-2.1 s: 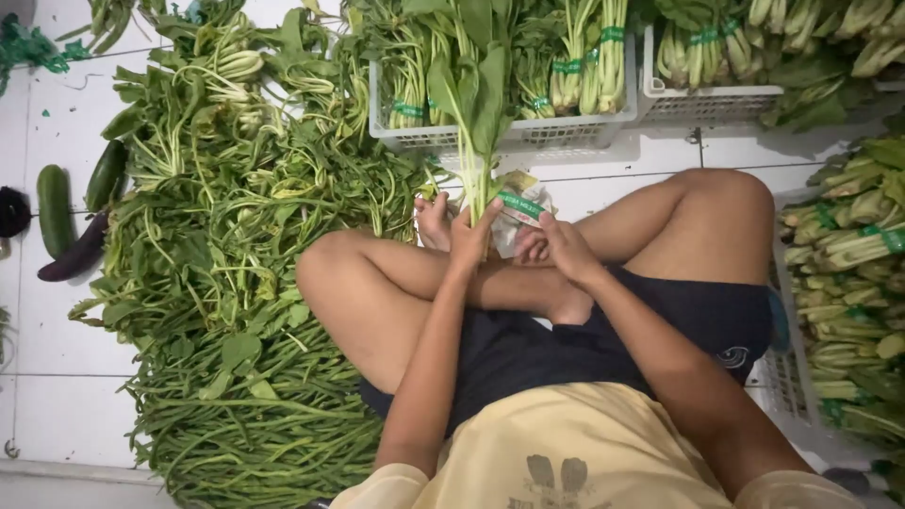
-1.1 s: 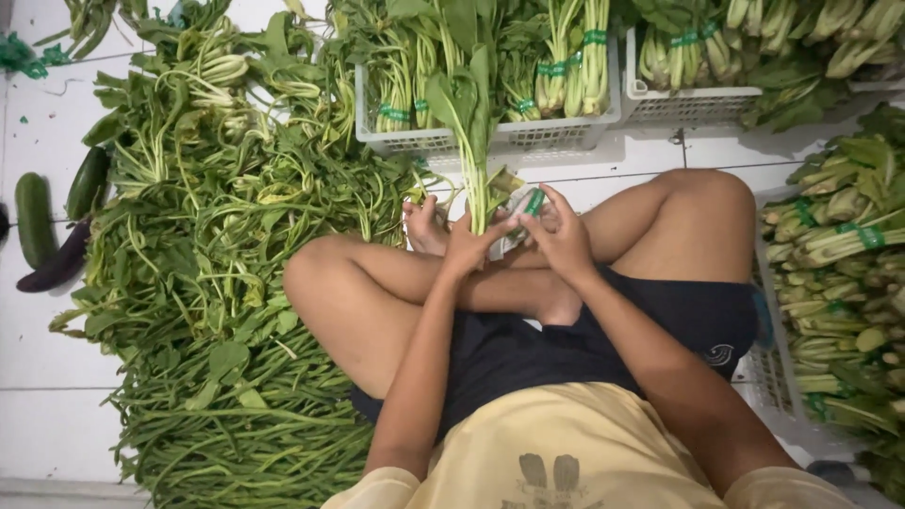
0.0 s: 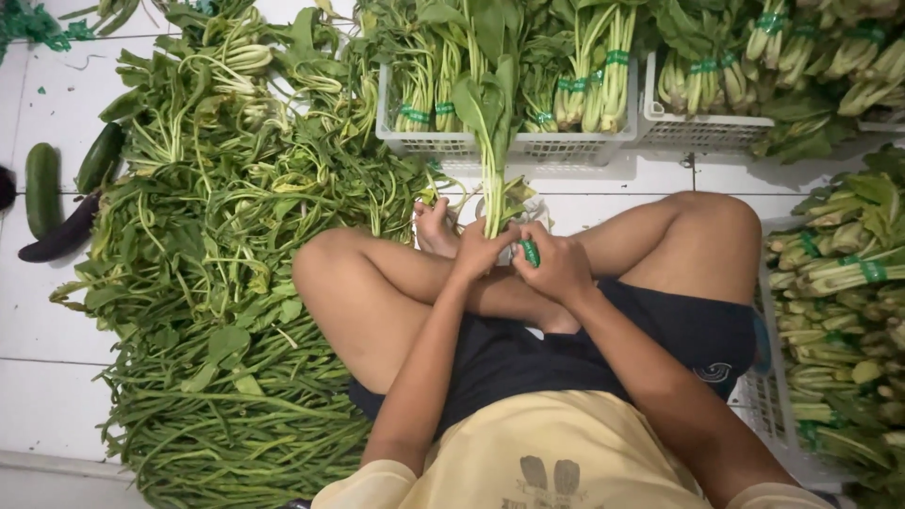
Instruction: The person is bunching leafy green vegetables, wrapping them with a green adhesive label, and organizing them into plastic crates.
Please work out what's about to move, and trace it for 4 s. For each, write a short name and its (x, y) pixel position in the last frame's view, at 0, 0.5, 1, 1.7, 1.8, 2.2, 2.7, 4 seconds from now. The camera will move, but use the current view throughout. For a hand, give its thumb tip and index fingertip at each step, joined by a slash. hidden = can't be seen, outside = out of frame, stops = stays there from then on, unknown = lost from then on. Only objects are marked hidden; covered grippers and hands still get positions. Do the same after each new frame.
bunch of leafy greens: (492, 151) (492, 153) (493, 151) (493, 154) (493, 154) (494, 157) (496, 157) (513, 156)
left hand: (526, 231)/(510, 233) (524, 230)/(510, 232) (525, 229)/(510, 232) (522, 229)/(511, 228) (523, 230)/(511, 229) (525, 228)/(510, 232) (522, 229)/(512, 229) (508, 241)/(498, 219)

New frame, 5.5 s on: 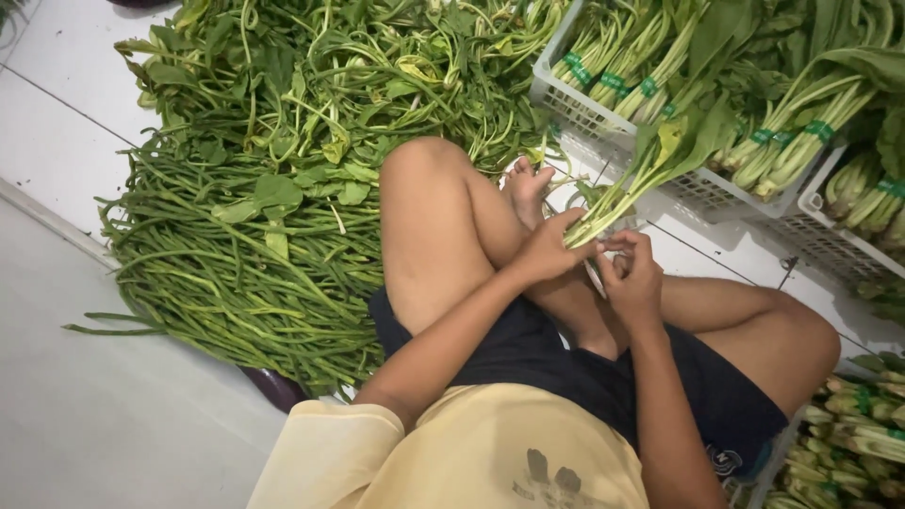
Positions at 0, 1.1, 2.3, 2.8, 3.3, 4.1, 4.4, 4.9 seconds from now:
bunch of leafy greens: (643, 173) (626, 156) (648, 181) (646, 182) (650, 184) (641, 175) (634, 173) (625, 178)
roll of green label tape: (605, 269) (628, 257) (624, 267) (626, 271) (634, 277) (634, 269) (606, 267) (651, 281)
left hand: (599, 245)/(598, 224) (598, 224)/(588, 210) (602, 231)/(595, 215) (599, 235)/(593, 228) (591, 231)/(593, 230) (577, 216)/(579, 213) (572, 213)/(575, 212) (568, 215)/(571, 215)
right hand: (600, 255)/(617, 241) (611, 246)/(614, 250) (612, 238)/(609, 243) (615, 235)/(612, 245) (620, 229)/(616, 246) (639, 255)/(643, 244) (610, 286)/(613, 269) (638, 267)/(637, 275)

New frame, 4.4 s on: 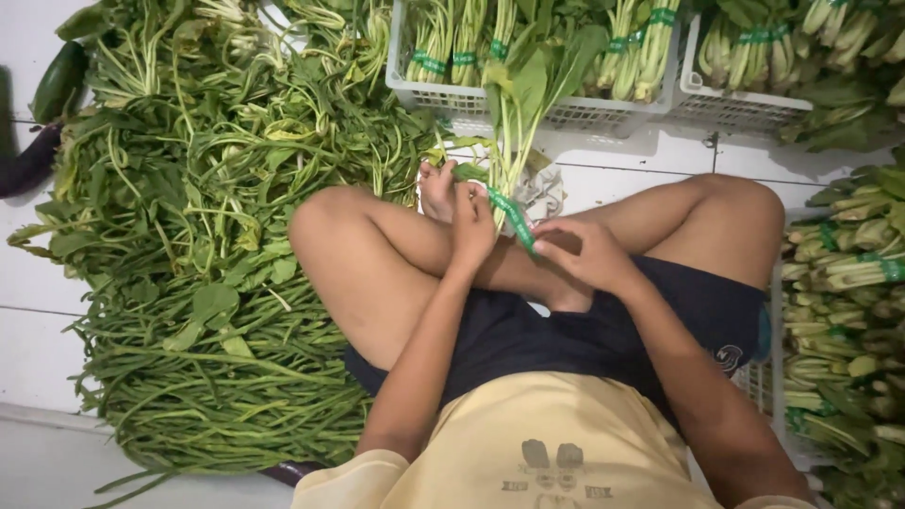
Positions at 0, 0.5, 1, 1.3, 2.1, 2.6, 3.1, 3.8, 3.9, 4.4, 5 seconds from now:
bunch of leafy greens: (515, 134) (513, 140) (529, 135) (535, 138) (539, 157) (537, 155) (547, 150) stops
roll of green label tape: (523, 233) (566, 227) (546, 227) (546, 235) (520, 233) (521, 230) (530, 227) (542, 220) (544, 220) (540, 220) (563, 234)
left hand: (481, 195)/(483, 193) (481, 197)/(484, 196) (498, 194)/(502, 194) (510, 195)/(515, 196) (520, 211)/(521, 210) (528, 220)/(527, 215) (522, 216)/(525, 199) (525, 208)/(524, 183) (524, 215)/(526, 194) (525, 223)/(537, 214) (554, 229)/(577, 226)
right hand: (533, 249)/(531, 232) (549, 221)/(553, 228) (551, 226)/(543, 220) (560, 229)/(545, 225) (548, 226)/(549, 220) (541, 224)/(549, 214) (563, 217)/(550, 210) (571, 203)/(570, 209) (575, 201)/(571, 209) (572, 203)/(571, 197) (559, 235)/(555, 196)

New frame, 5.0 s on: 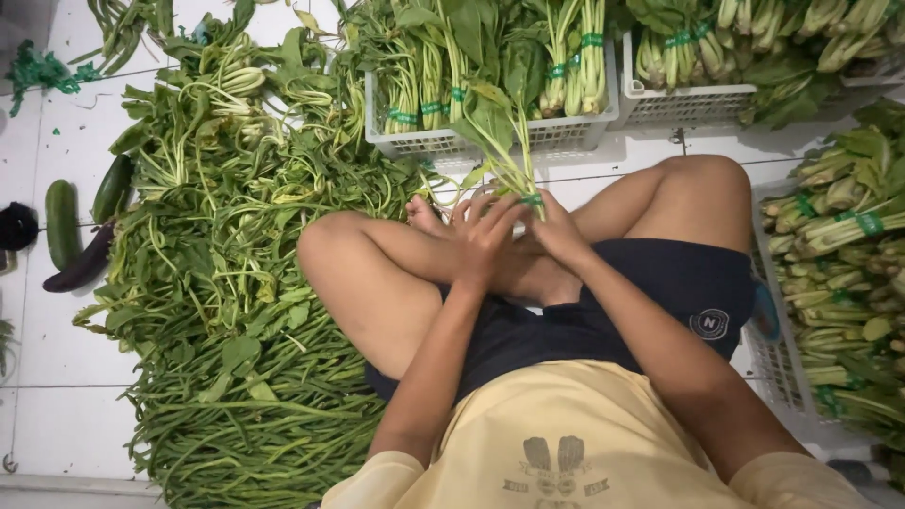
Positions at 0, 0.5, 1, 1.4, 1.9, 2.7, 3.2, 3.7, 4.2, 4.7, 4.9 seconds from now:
bunch of leafy greens: (506, 153) (506, 156) (502, 160) (481, 156) (482, 150) (435, 125) (419, 129) (419, 128) (408, 125) (445, 125) (446, 124)
roll of green label tape: (515, 212) (536, 199) (523, 212) (523, 200) (536, 185) (471, 153) (465, 145) (468, 148) (450, 143) (488, 155) (490, 162)
dark-handled scissors: hidden hidden hidden hidden hidden hidden (474, 189) (482, 205) (488, 191) (506, 217) (501, 217)
crumpled white cloth: hidden hidden hidden hidden hidden (483, 199) (526, 162) (542, 171) stops
left hand: (507, 210)/(524, 202) (497, 210)/(506, 214) (503, 195)/(515, 201) (481, 181)/(500, 195) (497, 206)/(492, 209) (448, 161)/(449, 168) (449, 162)/(448, 186) (447, 172)/(454, 177) (431, 165)/(437, 179) (465, 176)/(459, 189) (457, 185)/(453, 192)
right hand: (529, 229)/(519, 195) (530, 203)/(529, 202) (532, 214)/(528, 181) (541, 197)/(528, 193) (544, 184)/(549, 202) (487, 214)/(484, 196) (518, 151)/(510, 159) (500, 222)/(493, 207) (511, 211)/(503, 190) (518, 240)/(516, 224) (512, 241)/(510, 229)

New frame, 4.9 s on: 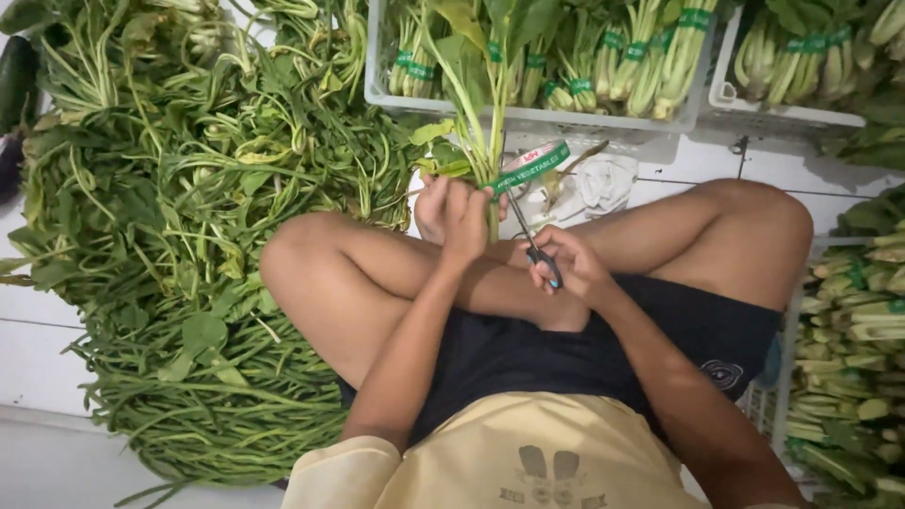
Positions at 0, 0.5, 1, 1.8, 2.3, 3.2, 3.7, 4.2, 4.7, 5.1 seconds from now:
bunch of leafy greens: (481, 102) (471, 102) (483, 101) (471, 117) (484, 109) (584, 172) (556, 90) (524, 54) (540, 51) (540, 79)
crumpled white cloth: (594, 188) (594, 188) (594, 188) (594, 188) (594, 188) (594, 188) (594, 188) (561, 184) (612, 194) (555, 201)
left hand: (483, 191)/(475, 200) (486, 189)/(474, 204) (490, 193)/(484, 202) (498, 192)/(499, 197) (501, 196)/(507, 191) (572, 241)/(563, 202) (568, 172)/(575, 157) (526, 116)/(538, 124) (523, 108)/(546, 107) (529, 126)/(546, 126)
right hand: (536, 264)/(536, 245) (538, 264)/(539, 248) (537, 261)/(537, 247) (540, 257)/(550, 234) (530, 262)/(530, 240) (560, 230)/(557, 215) (575, 206)/(569, 194) (565, 172)/(570, 154) (640, 139)/(600, 142) (548, 193)/(531, 178)

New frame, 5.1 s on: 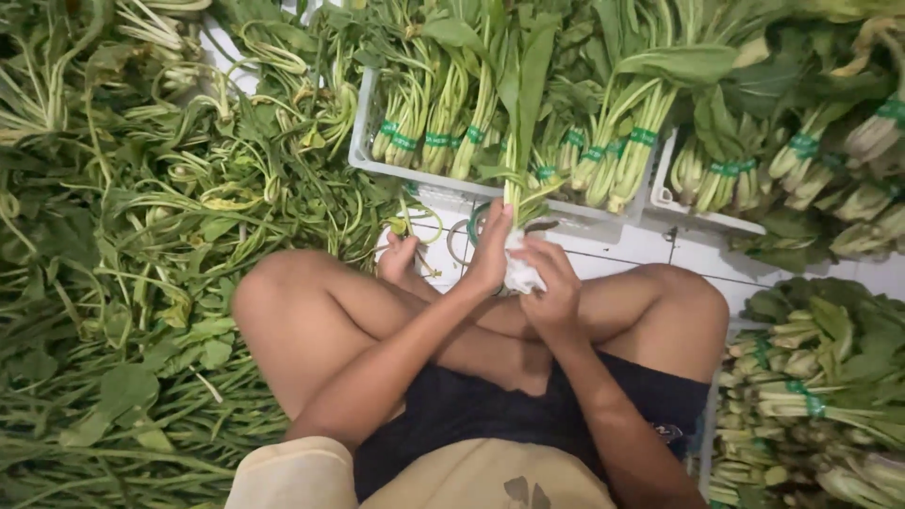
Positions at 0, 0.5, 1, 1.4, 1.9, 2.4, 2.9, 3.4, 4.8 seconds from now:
bunch of leafy greens: (520, 163) (563, 173) (616, 141) (532, 66) (537, 72) (533, 79) (529, 109) (529, 109) hidden
left hand: (508, 203)/(521, 203) (554, 250)/(560, 224) (558, 215)/(562, 186) (534, 138)/(518, 116) (520, 125)/(518, 114) (521, 127)/(515, 116) (542, 197)/(526, 197) (517, 291)/(527, 275) (302, 110)/(320, 108)
right hand: (523, 266)/(510, 252) (571, 258)/(548, 245) (573, 205)/(597, 170) (528, 176)/(537, 141) (523, 152)/(535, 133) (521, 155)/(525, 142) (536, 201)/(539, 182) (513, 316)/(546, 307) (385, 149)/(365, 102)

